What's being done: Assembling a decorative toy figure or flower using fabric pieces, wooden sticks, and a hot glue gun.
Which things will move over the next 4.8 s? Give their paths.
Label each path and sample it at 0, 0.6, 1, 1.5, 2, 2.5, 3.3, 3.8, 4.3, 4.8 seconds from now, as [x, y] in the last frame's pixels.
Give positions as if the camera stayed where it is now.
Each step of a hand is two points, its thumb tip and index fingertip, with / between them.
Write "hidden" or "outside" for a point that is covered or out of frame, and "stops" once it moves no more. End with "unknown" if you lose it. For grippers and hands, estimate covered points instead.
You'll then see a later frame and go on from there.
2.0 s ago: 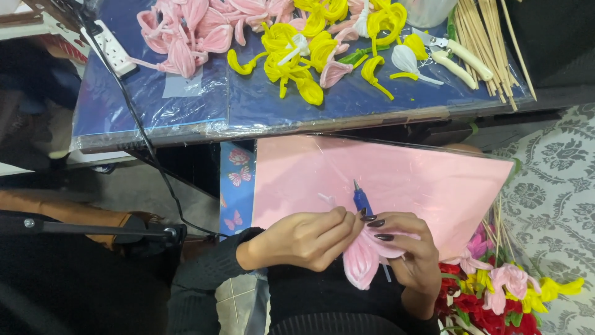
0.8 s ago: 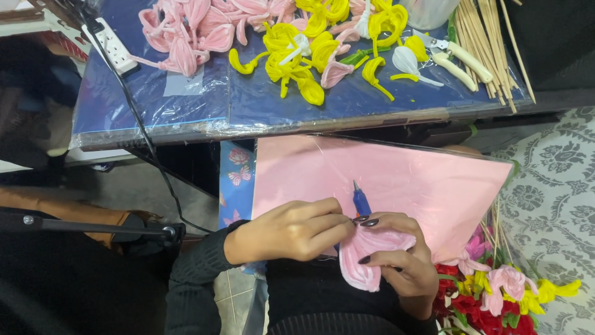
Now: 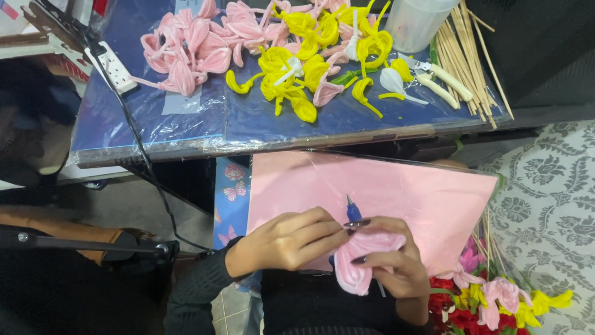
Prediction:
pink fabric petal pair: [363, 256] [342, 216] [346, 213] [342, 209] [339, 207] [343, 205] [351, 214] [363, 226] [359, 222] [363, 228]
pink plastic-wrapped board: [364, 214] [363, 216] [363, 215] [358, 218] [348, 218] stops
long wooden stick: hidden hidden hidden hidden hidden hidden hidden [485, 43] [472, 128] [515, 193]
left hand: [337, 236]/[345, 230] [321, 208]/[331, 207] [325, 207]/[333, 208] [324, 205]/[330, 207] [323, 204]/[329, 205] [323, 204]/[326, 202] [327, 208]/[331, 207] [338, 217]/[344, 216] [330, 216]/[339, 213] [338, 220]/[346, 218]
right hand: [363, 261]/[362, 257] [448, 204]/[453, 188] [428, 191]/[446, 179] [418, 187]/[432, 173] [400, 184]/[411, 169] [506, 87]/[500, 74] [487, 35]/[479, 28] [485, 14]/[480, 11] [421, 179]/[475, 135] [431, 211]/[434, 202]

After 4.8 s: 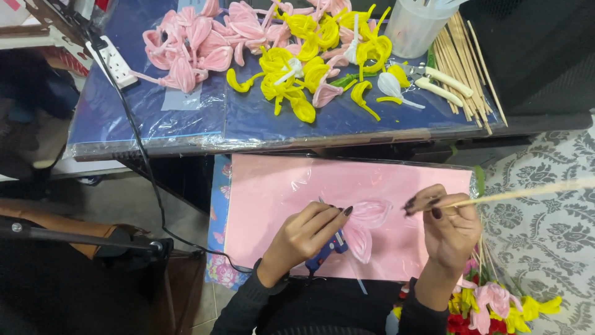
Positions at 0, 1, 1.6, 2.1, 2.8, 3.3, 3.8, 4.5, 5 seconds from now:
long wooden stick: [511, 195] [474, 257] [465, 259] [467, 257] [470, 257] [472, 254] [476, 254] [484, 267] [476, 254]
right hand: [429, 210]/[433, 202] [409, 234]/[402, 229] [387, 239]/[384, 235] [394, 241]/[388, 236] [410, 245]/[398, 240] [415, 243]/[404, 241] [422, 245]/[409, 241] [415, 250]/[404, 240] [404, 237]/[389, 231]

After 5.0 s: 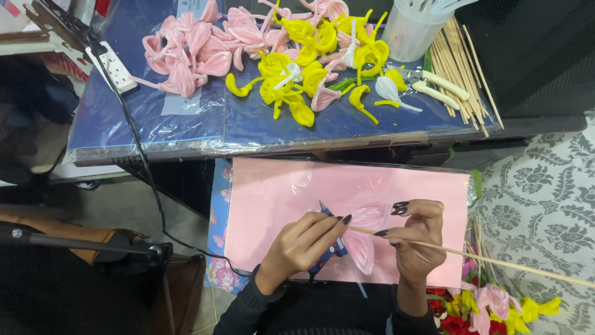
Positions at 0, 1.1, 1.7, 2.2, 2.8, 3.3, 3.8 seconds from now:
pink fabric petal pair: [363, 232] [359, 233] [345, 219] [318, 182] [320, 175] [342, 184] [349, 194]
long wooden stick: [473, 256] [494, 267] [500, 249] [477, 77] [475, 79] hidden hidden
left hand: [338, 226]/[341, 224] [335, 225]/[338, 223] [329, 217]/[328, 210] [315, 202]/[318, 194] [315, 197]/[316, 196] [331, 206]/[335, 196] [335, 209]/[338, 205]
right hand: [402, 239]/[387, 234] [436, 259]/[429, 244] [453, 240]/[443, 234] [475, 92]/[485, 77] [481, 100]/[479, 85] [430, 125]/[406, 115] [359, 192]/[347, 174]

